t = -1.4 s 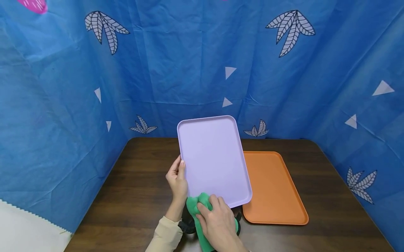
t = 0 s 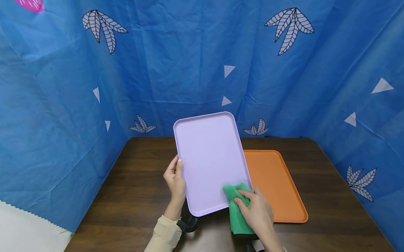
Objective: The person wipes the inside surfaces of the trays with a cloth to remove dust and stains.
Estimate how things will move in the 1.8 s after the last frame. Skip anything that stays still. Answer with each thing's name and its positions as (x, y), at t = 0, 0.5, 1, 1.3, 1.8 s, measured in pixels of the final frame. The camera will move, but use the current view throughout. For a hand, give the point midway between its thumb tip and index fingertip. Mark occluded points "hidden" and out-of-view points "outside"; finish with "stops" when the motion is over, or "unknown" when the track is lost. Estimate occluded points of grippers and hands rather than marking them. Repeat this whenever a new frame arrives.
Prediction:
lavender plastic tray: (213, 163) (211, 163) (205, 164) (200, 172) (199, 184)
green cleaning cloth: (241, 209) (249, 205) (293, 191) (315, 185) (321, 190)
left hand: (178, 158) (177, 157) (168, 158) (165, 163) (168, 174)
right hand: (235, 198) (246, 195) (293, 180) (318, 175) (322, 180)

